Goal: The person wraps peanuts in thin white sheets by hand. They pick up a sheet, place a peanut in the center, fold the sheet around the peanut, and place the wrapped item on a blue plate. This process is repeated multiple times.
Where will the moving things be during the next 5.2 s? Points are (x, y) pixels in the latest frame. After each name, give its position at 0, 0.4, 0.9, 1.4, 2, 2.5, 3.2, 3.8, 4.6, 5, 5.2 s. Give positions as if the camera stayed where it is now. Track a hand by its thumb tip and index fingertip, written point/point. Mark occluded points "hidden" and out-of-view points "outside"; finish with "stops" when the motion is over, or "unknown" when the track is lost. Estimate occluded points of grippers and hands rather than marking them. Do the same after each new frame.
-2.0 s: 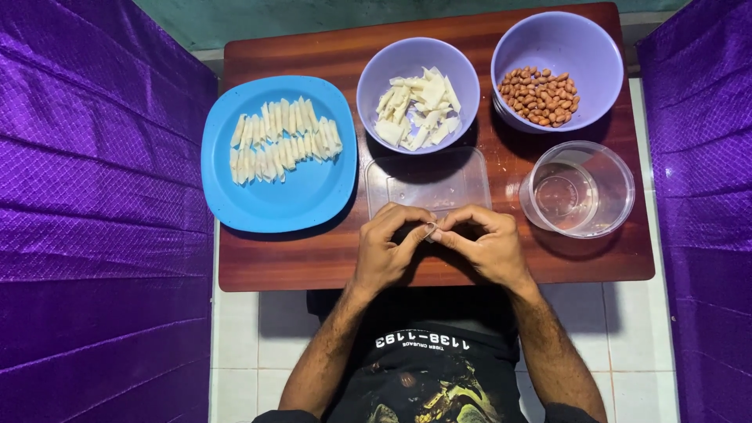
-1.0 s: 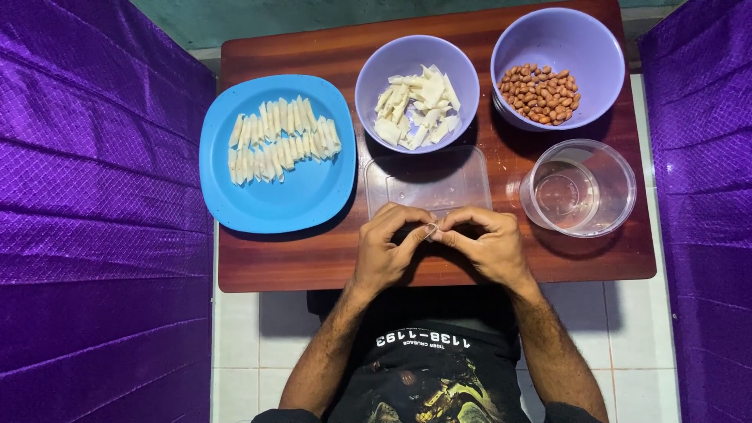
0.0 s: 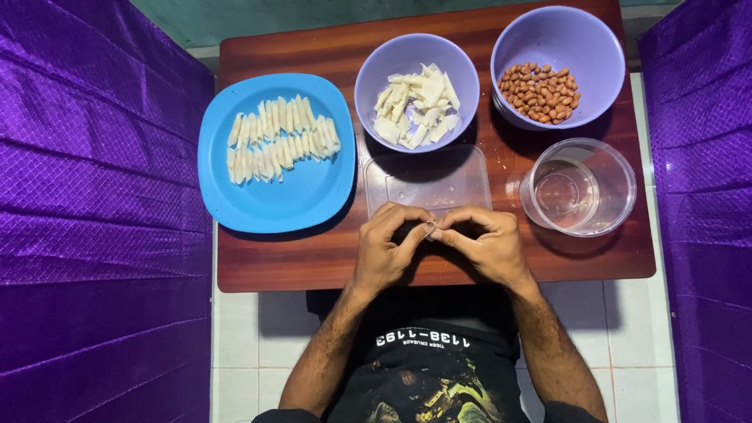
left hand: (433, 223)/(430, 220) (432, 222)/(430, 219) (433, 224)/(429, 222) (431, 223)/(427, 221) (428, 220)/(426, 215) (421, 215)/(427, 204) (432, 224)/(422, 190) (419, 218)/(407, 193) (442, 235)/(428, 199) (435, 227)/(429, 202) (429, 226)/(437, 209)
right hand: (431, 231)/(436, 226) (437, 227)/(437, 220) (440, 217)/(436, 217) (440, 219)/(438, 219) (451, 210)/(448, 215) (434, 223)/(433, 209) (433, 226)/(433, 199) (444, 215)/(441, 213) (442, 212)/(438, 213) (447, 210)/(444, 202) (461, 203)/(451, 194)

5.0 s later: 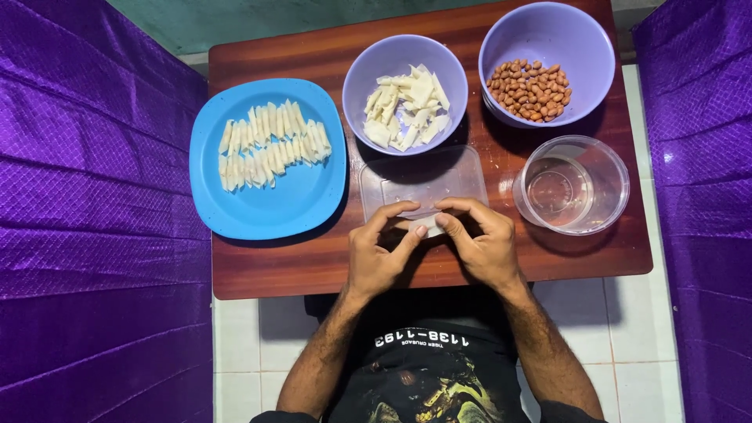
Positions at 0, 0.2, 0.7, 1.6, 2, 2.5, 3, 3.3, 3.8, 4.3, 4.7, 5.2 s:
thin white wrapper sheet: (429, 226) (436, 231) (433, 228) (425, 244) (415, 245) (416, 248) (415, 245) (415, 239) (420, 228) (427, 234) (418, 236) (431, 234)
left hand: (426, 228)/(419, 203) (420, 228)/(427, 210) (426, 232)/(427, 204) (423, 224)/(421, 220) (416, 223)/(420, 225) (419, 224)/(423, 228) (413, 225)/(415, 229) (410, 222)/(416, 225) (420, 232)/(410, 214) (426, 231)/(424, 228) (413, 223)/(412, 221) (431, 234)/(424, 213)
right hand: (438, 211)/(435, 203) (452, 204)/(442, 195) (445, 210)/(444, 195) (428, 228)/(428, 212) (422, 234)/(422, 218) (416, 242)/(421, 246) (412, 255)/(421, 248) (412, 248)/(427, 251) (435, 231)/(439, 236) (423, 238)/(427, 237) (427, 231)/(426, 237) (435, 220)/(434, 214)

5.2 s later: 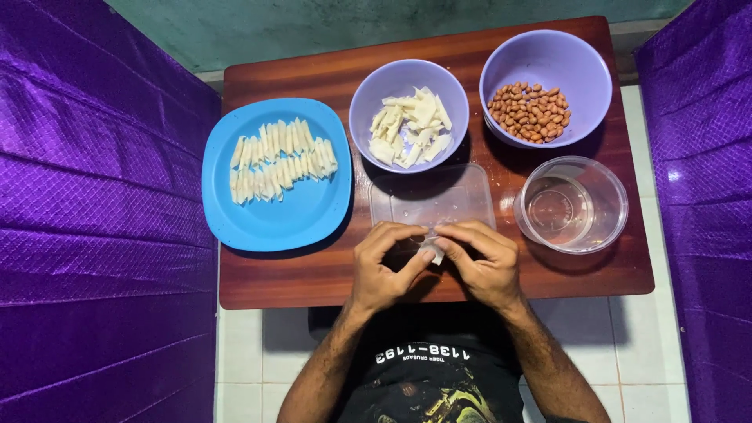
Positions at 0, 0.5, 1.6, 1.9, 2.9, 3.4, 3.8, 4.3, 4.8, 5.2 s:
thin white wrapper sheet: (434, 249) (428, 251) (430, 234) (432, 222) (435, 212) stops
left hand: (432, 250)/(426, 230) (414, 236)/(414, 232) (423, 263)/(423, 243) (435, 280)/(433, 238) (494, 112)/(484, 98) (513, 127)/(518, 110) (525, 93)/(527, 91) (499, 98)/(505, 99) (512, 103)/(507, 107) (513, 119)/(506, 118)
right hand: (436, 236)/(435, 230) (437, 238)/(437, 222) (442, 229)/(441, 222) (450, 228)/(439, 215) (533, 107)/(534, 106) (580, 101)/(583, 103) (564, 114)/(569, 111) (543, 124)/(543, 113) (564, 80)/(562, 83) (575, 83)/(551, 80)

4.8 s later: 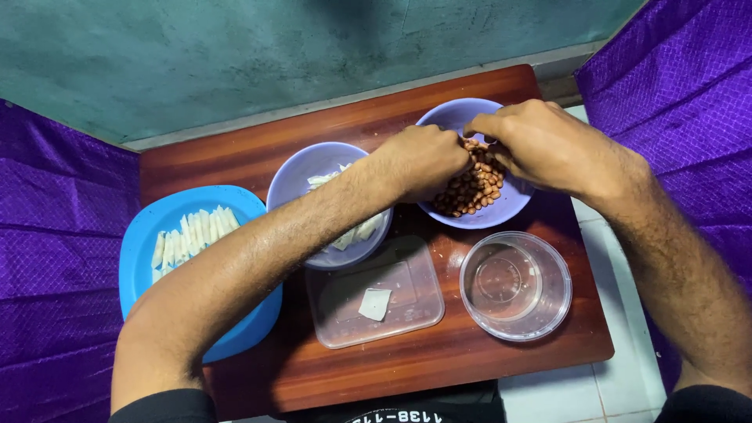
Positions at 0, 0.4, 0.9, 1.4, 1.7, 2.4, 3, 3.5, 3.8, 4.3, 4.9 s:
left hand: (447, 164)/(444, 166) (450, 181)/(445, 177) (438, 171)/(446, 164) (440, 166)/(461, 150) (462, 144)/(464, 136) (433, 201)/(427, 199) (366, 315)/(366, 309) stops
right hand: (489, 151)/(488, 154) (503, 152)/(478, 149) (488, 159)/(474, 156) (501, 156)/(495, 157) (489, 158)/(477, 158) (458, 199)/(451, 184) (382, 321)/(371, 312) (375, 313)/(371, 309) (374, 315)/(368, 311) (374, 310)/(375, 308) (374, 312)/(367, 305)

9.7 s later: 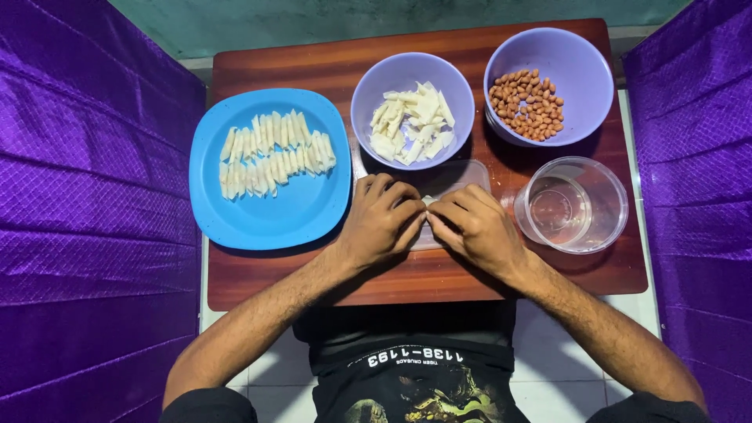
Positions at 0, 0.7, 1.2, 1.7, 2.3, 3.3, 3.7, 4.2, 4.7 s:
thin white wrapper sheet: (428, 203) (427, 202) (424, 202) (425, 202) (425, 204) (429, 257) (419, 271) (434, 264) (430, 258)
left hand: (422, 215)/(422, 209) (423, 212)/(420, 207) (423, 213)/(420, 208) (423, 211)/(421, 207) (422, 210)/(421, 205) (429, 258)/(436, 254) (423, 274)/(428, 278) (436, 269)/(444, 268) (430, 265)/(434, 258)
right hand: (426, 213)/(430, 211) (428, 212)/(430, 208) (429, 211)/(431, 207) (429, 213)/(428, 205) (430, 210)/(431, 207) (441, 277)/(450, 264) (503, 256)/(556, 216) (534, 293)/(564, 278) (449, 281)/(462, 282)

